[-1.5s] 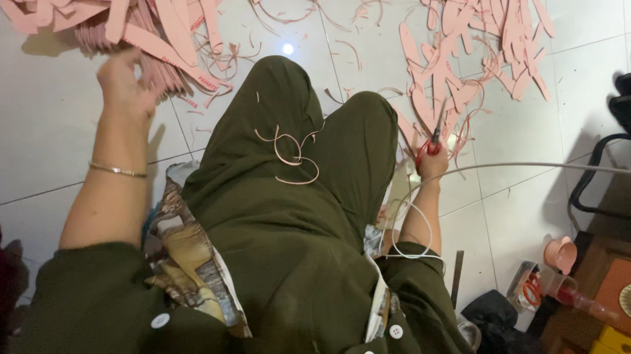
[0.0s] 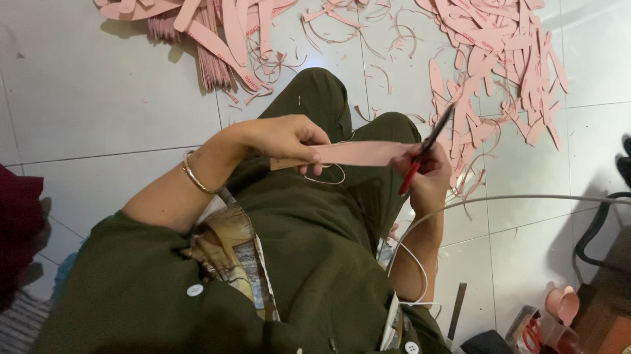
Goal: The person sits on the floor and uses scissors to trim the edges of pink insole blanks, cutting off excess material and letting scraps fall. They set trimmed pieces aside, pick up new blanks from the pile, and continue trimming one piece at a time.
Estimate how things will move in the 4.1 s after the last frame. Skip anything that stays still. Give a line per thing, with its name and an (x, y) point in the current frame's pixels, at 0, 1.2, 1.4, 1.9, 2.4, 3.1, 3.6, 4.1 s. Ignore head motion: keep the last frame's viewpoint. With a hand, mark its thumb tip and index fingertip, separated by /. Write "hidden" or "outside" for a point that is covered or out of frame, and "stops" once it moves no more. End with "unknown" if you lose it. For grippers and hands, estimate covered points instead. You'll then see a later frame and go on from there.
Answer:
red-handled scissors: (424, 149) (423, 164) (432, 155) (375, 163) (371, 173) (363, 182) (363, 188) (363, 191)
pink insole blank with outline: (347, 154) (352, 158) (365, 148) stops
narrow pink insole blank: hidden outside (278, 8) (361, 97) (350, 88) (349, 97) (345, 99) (349, 109)
left hand: (317, 156)/(332, 157) (226, 28)/(220, 14) (284, 55)/(281, 36) (353, 139)/(352, 137) (352, 124)/(348, 123) (351, 130)/(343, 132) (352, 132)/(342, 135) (353, 140)/(343, 141)
right hand: (398, 160)/(415, 155) (405, 168)/(411, 170) (411, 156)/(418, 156) (348, 179)/(350, 168) (356, 192)/(350, 175) (347, 199)/(342, 192) (346, 191)/(343, 197) (343, 192)/(339, 193)

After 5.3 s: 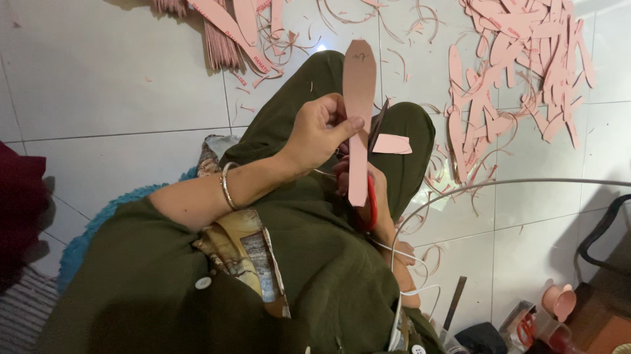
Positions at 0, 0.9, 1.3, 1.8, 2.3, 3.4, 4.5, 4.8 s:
red-handled scissors: (372, 162) (372, 156) (372, 154) (371, 150) (370, 146) (431, 155) (444, 157) (424, 152)
pink insole blank with outline: (383, 144) (383, 144) (383, 144) (383, 144) (383, 144) (383, 144) (394, 110) (400, 93)
narrow pink insole blank: (359, 118) (357, 128) (358, 138) (356, 142) (355, 145) hidden hidden hidden
left hand: (360, 120)/(356, 120) (358, 126)/(358, 123) (359, 136)/(359, 132) (357, 139)/(356, 138) (357, 144)/(354, 144) outside (352, 92)/(400, 73) (382, 150)/(392, 127)
right hand: (352, 170)/(343, 167) (348, 165)/(341, 173) (348, 165)/(343, 167) (346, 160)/(341, 166) (347, 158)/(342, 165) (411, 158)/(400, 150) (408, 162)/(414, 147) (391, 150)/(399, 139)

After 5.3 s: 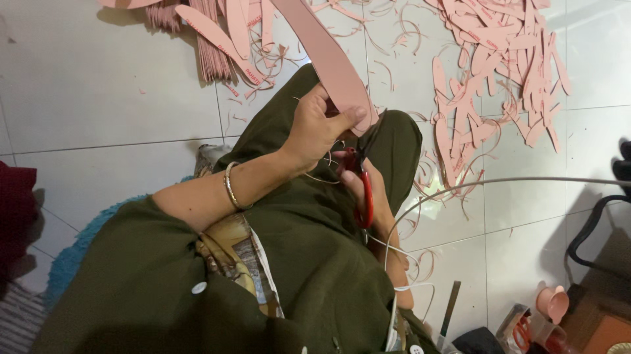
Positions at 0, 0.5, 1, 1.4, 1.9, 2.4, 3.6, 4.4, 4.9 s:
red-handled scissors: (361, 159) (365, 157) (366, 165) (365, 167) (366, 169) (365, 173) (380, 146) (374, 165) (375, 166)
pink insole blank with outline: (327, 61) (319, 63) (339, 72) (342, 75) (345, 81) (354, 89) (359, 137) (358, 136) (358, 148)
left hand: (359, 109)/(358, 99) (359, 120)/(353, 106) (365, 131)/(364, 117) (364, 135)/(363, 119) (364, 131)/(363, 123) (361, 148)/(358, 138) (362, 124)/(356, 121) (357, 119)/(347, 122) (358, 132)/(348, 135)
right hand: (345, 174)/(339, 157) (351, 165)/(344, 159) (353, 175)/(342, 167) (353, 175)/(344, 181) (352, 179)/(342, 174) (350, 183)/(338, 178) (363, 166)/(357, 147) (351, 181)/(351, 179) (353, 173)/(348, 174)

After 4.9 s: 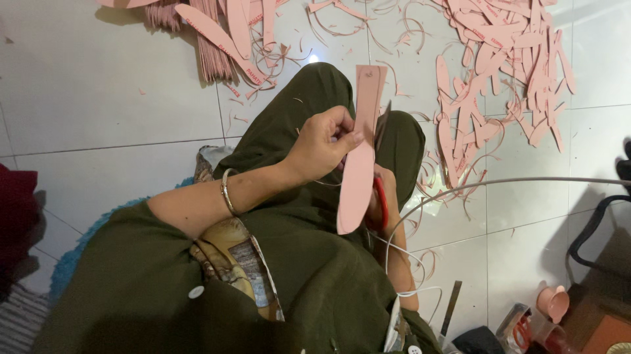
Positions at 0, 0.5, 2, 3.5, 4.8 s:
red-handled scissors: (378, 167) (374, 164) (378, 151) (389, 140) (369, 146)
pink insole blank with outline: (360, 150) (356, 158) (363, 174) (350, 178) (340, 45)
left hand: (360, 134)/(350, 137) (362, 129)/(362, 138) (367, 124)/(365, 130) (364, 126)/(357, 125) (355, 113)/(356, 98)
right hand: (355, 174)/(350, 175) (353, 177)/(348, 179) (356, 159)/(351, 165) (369, 147)/(374, 154) (357, 162)/(351, 147)

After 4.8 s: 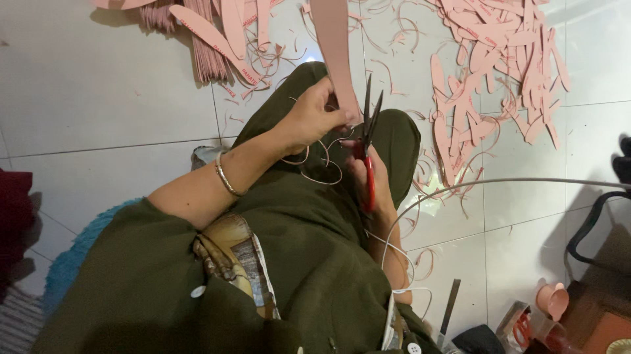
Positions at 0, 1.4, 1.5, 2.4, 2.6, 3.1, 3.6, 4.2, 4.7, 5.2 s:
red-handled scissors: (365, 145) (359, 160) (359, 160) (384, 135) (377, 136) (378, 138) (384, 132) (387, 131) (390, 131) (401, 145)
pink insole blank with outline: (334, 44) (363, 59) (368, 63) (354, 130) (357, 139) (359, 147) (359, 152) (355, 156) (352, 159) (333, 156)
left hand: (350, 111)/(351, 96) (356, 135)/(353, 105) (355, 139)/(352, 111) (361, 95)/(348, 105) (363, 105)/(349, 111) (365, 113)/(350, 121) (367, 118)/(353, 125) (366, 121)/(350, 128) (365, 125)/(354, 132) (358, 133)/(345, 132)
right hand: (353, 161)/(347, 146) (347, 169)/(347, 177) (351, 167)/(347, 171) (372, 149)/(359, 141) (369, 147)/(355, 149) (375, 149)/(360, 157) (381, 148)/(362, 155) (386, 148)/(364, 156) (398, 147)/(368, 162) (408, 165)/(377, 155)

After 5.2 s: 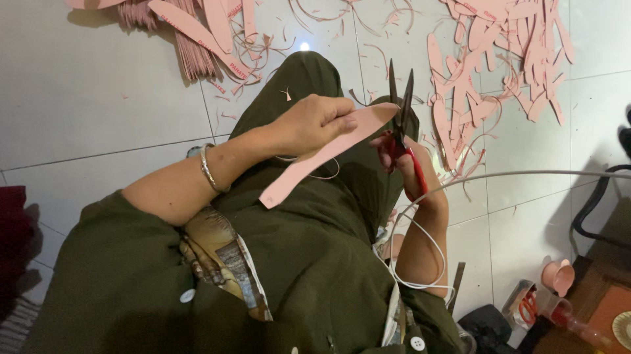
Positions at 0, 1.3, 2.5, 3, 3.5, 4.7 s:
red-handled scissors: (399, 135) (397, 138) (391, 143) (424, 125) (388, 108) (377, 119)
pink insole blank with outline: (330, 149) (324, 152) (301, 138) hidden hidden hidden
left hand: (354, 125)/(341, 124) (352, 124)/(340, 128) (338, 121)/(325, 120) outside (269, 50)/(241, 17) (254, 84)/(228, 51)
right hand: (407, 156)/(376, 145) (408, 165)/(374, 150) (395, 160)/(391, 174) (413, 137)/(429, 137) (383, 120)/(392, 112) outside

